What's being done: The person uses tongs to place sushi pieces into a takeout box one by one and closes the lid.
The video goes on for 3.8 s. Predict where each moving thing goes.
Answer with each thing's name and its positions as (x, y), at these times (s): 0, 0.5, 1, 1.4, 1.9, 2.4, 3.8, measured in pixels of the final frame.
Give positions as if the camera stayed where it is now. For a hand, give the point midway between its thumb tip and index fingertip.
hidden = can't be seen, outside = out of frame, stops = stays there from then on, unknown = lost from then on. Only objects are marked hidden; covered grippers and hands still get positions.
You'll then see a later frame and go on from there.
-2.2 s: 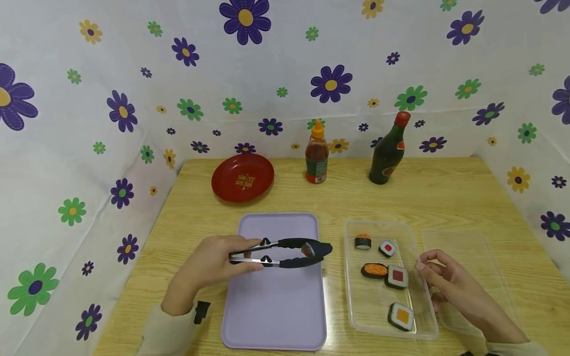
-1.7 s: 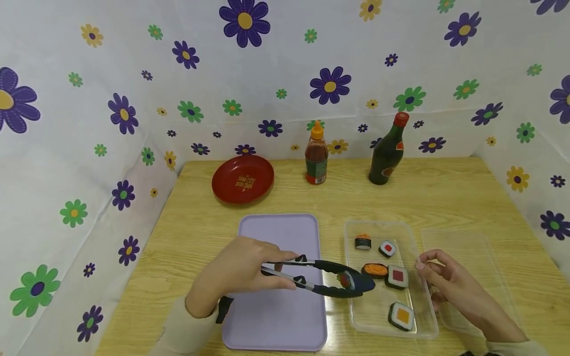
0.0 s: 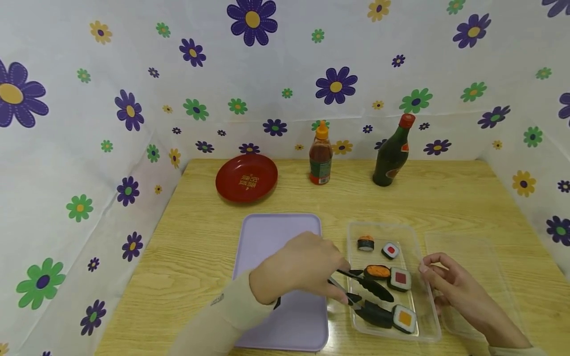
black-tipped metal tongs: (343, 283) (325, 272) (288, 255) (249, 239) (193, 247) (189, 272) (201, 277)
left hand: (347, 284) (330, 270) (291, 255) (252, 241) (195, 247) (191, 266) (292, 239)

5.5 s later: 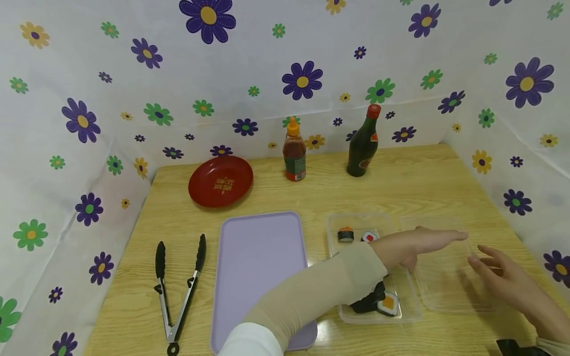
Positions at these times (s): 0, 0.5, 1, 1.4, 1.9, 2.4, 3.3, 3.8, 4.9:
clear plastic box lid: (447, 263) (460, 251) (459, 211) (445, 224) (413, 221) (382, 248) (371, 262) (375, 264) (376, 265)
left hand: (458, 234) (448, 227) (437, 189) (432, 190) (430, 236) (390, 273) (376, 282) (357, 214) (354, 222)
right hand: (470, 247) (491, 240) unknown

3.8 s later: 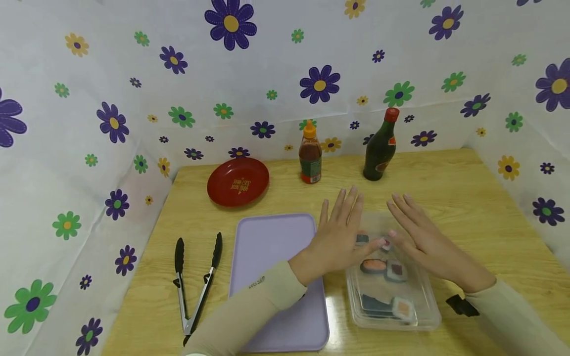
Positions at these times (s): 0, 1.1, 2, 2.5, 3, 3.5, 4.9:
left hand: (372, 217) (370, 226) (379, 265) (380, 279) (382, 283) (383, 284) (363, 261)
right hand: (387, 218) (378, 225) (388, 261) (389, 278) (387, 278) (389, 279) (393, 266)

